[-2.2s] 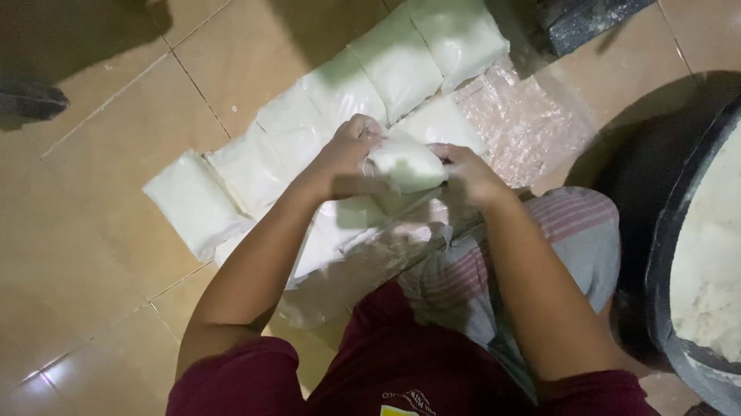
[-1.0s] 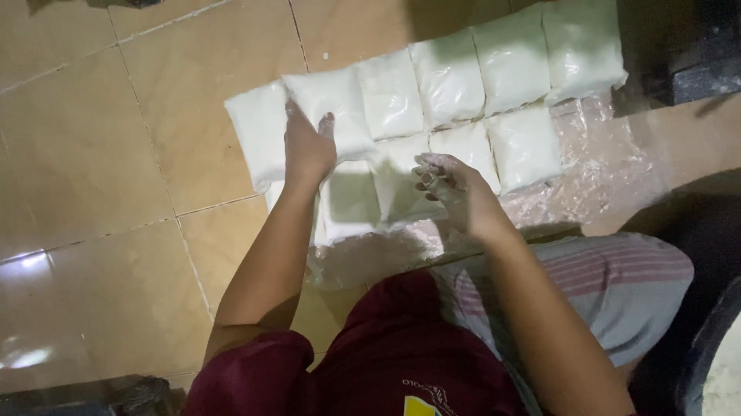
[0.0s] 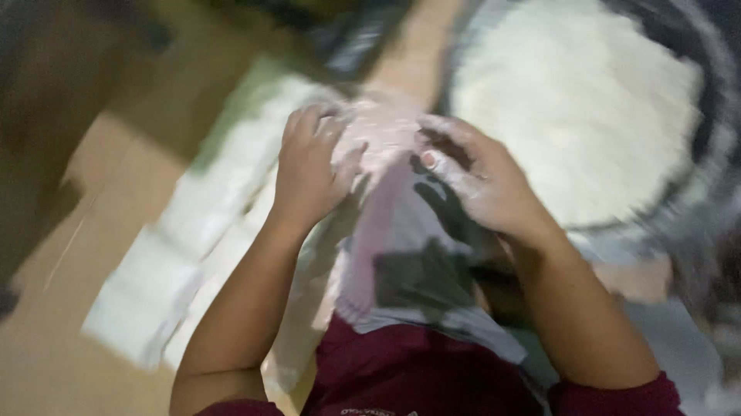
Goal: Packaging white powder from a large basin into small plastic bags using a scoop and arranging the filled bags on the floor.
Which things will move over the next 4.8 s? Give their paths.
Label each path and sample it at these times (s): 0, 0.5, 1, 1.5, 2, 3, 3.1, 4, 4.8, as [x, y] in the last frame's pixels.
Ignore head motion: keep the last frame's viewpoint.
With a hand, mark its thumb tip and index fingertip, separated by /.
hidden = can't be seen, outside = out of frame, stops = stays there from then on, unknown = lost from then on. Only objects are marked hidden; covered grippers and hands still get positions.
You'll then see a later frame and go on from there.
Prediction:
green plastic scoop: hidden [463, 164] [505, 159] [502, 162] [507, 147] stops
clear plastic bag: hidden hidden hidden hidden outside [667, 111] [689, 93] [615, 200] [630, 194]
left hand: [361, 150]/[352, 120] [447, 142]/[448, 132] [499, 150]/[491, 144] [490, 155]/[492, 149] [612, 218]/[651, 185] [683, 68]/[692, 50] [662, 113]/[640, 103] [614, 186]/[603, 182] [563, 197]/[570, 199]
right hand: [428, 161]/[423, 122] outside outside outside outside [702, 216]/[711, 197] [660, 210]/[672, 192] [609, 205]/[627, 221] [660, 219]/[682, 200]

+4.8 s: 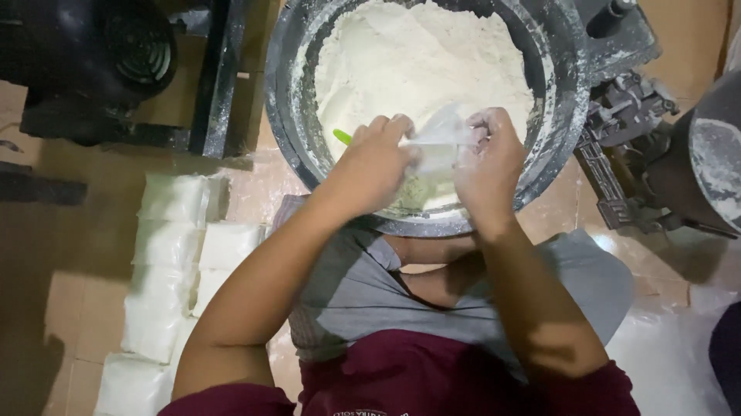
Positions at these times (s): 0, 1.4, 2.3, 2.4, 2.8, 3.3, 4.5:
green plastic scoop: [344, 138] [412, 146] [389, 109] [398, 110] [432, 98] [359, 57] [388, 101]
clear plastic bag: [440, 141] [516, 83] [434, 96] [434, 102] [450, 109] [446, 119] [444, 122]
left hand: [400, 169]/[407, 168] [389, 153]/[387, 157] [348, 123]/[352, 122] [363, 123]/[361, 131] [423, 123]/[424, 126] [323, 93]/[326, 83] [339, 106]/[347, 112]
right hand: [474, 148]/[471, 126] [583, 66]/[580, 61] [453, 89]/[451, 87] [450, 90]/[450, 87] [456, 91]/[451, 92] [459, 97]/[460, 96] [454, 90]/[457, 97]

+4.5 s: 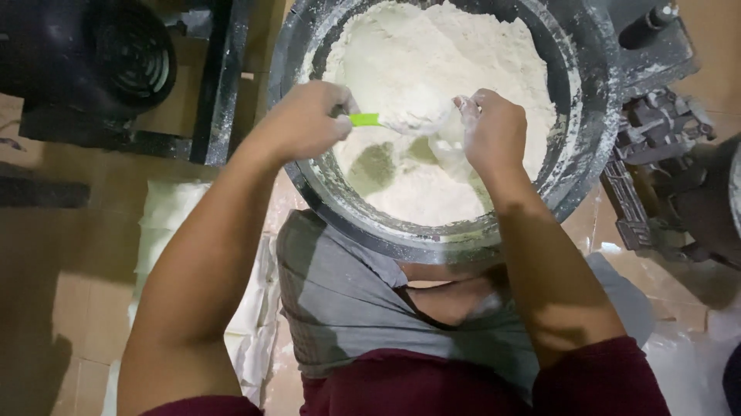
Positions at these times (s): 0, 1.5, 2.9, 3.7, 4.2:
green plastic scoop: [391, 120] [378, 180] hidden [401, 160] [404, 196]
clear plastic bag: [452, 136] [464, 129] [473, 121] [461, 133] [459, 130]
left hand: [340, 121]/[349, 126] [353, 177]/[363, 177] [468, 111]/[456, 110] [367, 157]/[369, 153] [384, 195]/[396, 195]
right hand: [463, 104]/[466, 111] [494, 100]/[484, 95] [475, 99]/[465, 98] [480, 89]/[477, 87] [479, 95]/[478, 96]

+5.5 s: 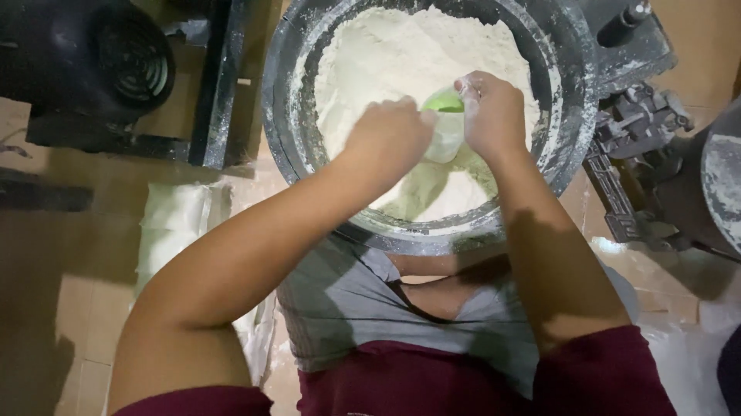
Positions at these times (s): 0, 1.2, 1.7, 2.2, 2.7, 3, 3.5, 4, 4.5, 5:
green plastic scoop: [441, 104] [390, 163] [443, 99] [369, 153] [395, 180] stops
clear plastic bag: [447, 127] [445, 125] [460, 120] [444, 126] [456, 133] [458, 125] [460, 124] [468, 100] [479, 81] [570, 53]
left hand: [419, 129]/[410, 129] [323, 160]/[332, 162] [424, 135]/[424, 142] [338, 173]/[339, 178] [451, 114]/[447, 105] [432, 91]/[431, 97] [434, 95]/[436, 85] [438, 66]/[441, 57] [441, 36]/[437, 30] outside
right hand: [467, 90]/[460, 88] [462, 96]/[458, 95] [462, 92]/[456, 91] [450, 116]/[481, 93] [471, 139]/[480, 116] [489, 129]/[488, 121] [493, 123]/[494, 124] [517, 93]/[511, 86] [537, 66]/[528, 60] [696, 17]/[669, 45]

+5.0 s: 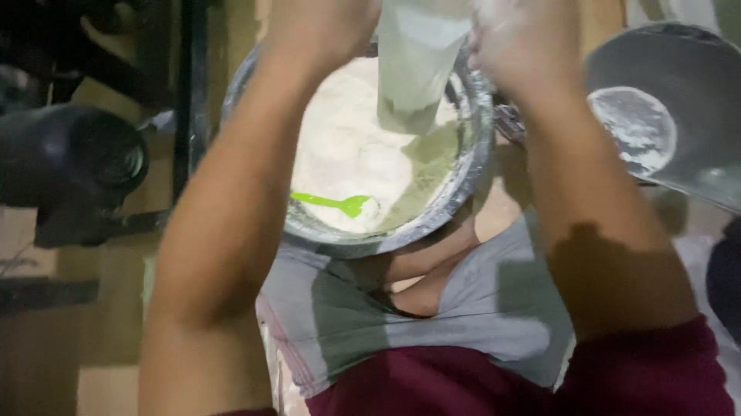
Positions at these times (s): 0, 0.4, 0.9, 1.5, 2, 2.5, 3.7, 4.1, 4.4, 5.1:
clear plastic bag: [417, 64] [618, 53] [656, 91] [657, 106] [653, 83] [276, 138] [169, 396] [144, 398] outside outside
left hand: [364, 25]/[361, 22] [540, 18]/[541, 9] [643, 30]/[630, 26] [586, 149]/[618, 86] [621, 64]/[617, 61] [252, 134]/[223, 108] [208, 407]/[182, 383] [181, 390]/[185, 390] outside outside
right hand: [483, 15]/[476, 38] [708, 21]/[682, 45] outside [652, 160]/[692, 107] [699, 94]/[691, 94] [338, 110]/[339, 90] [234, 355]/[204, 367] [199, 376]/[206, 362] outside/[155, 413] outside

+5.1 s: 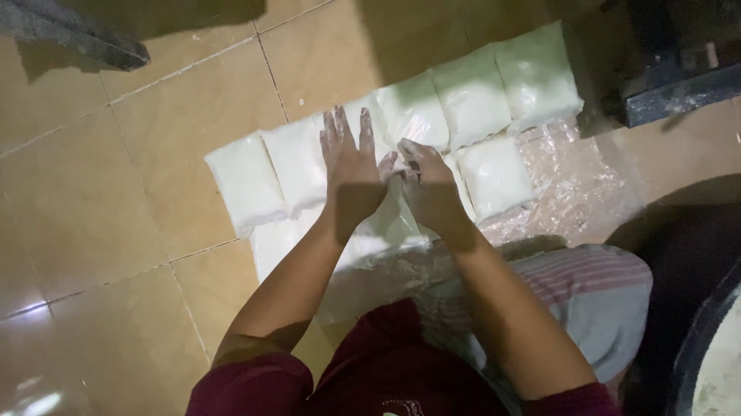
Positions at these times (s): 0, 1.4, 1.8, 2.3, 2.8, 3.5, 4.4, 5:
green plastic scoop: hidden [603, 280] [638, 291] [646, 306] outside outside stops
clear plastic bag: [357, 141] hidden hidden hidden hidden outside stops
left hand: [394, 151]/[365, 112] [620, 256]/[615, 240] [640, 275]/[638, 259] [639, 292]/[639, 277] outside outside outside outside
right hand: [397, 168]/[404, 140] outside outside outside outside outside outside outside

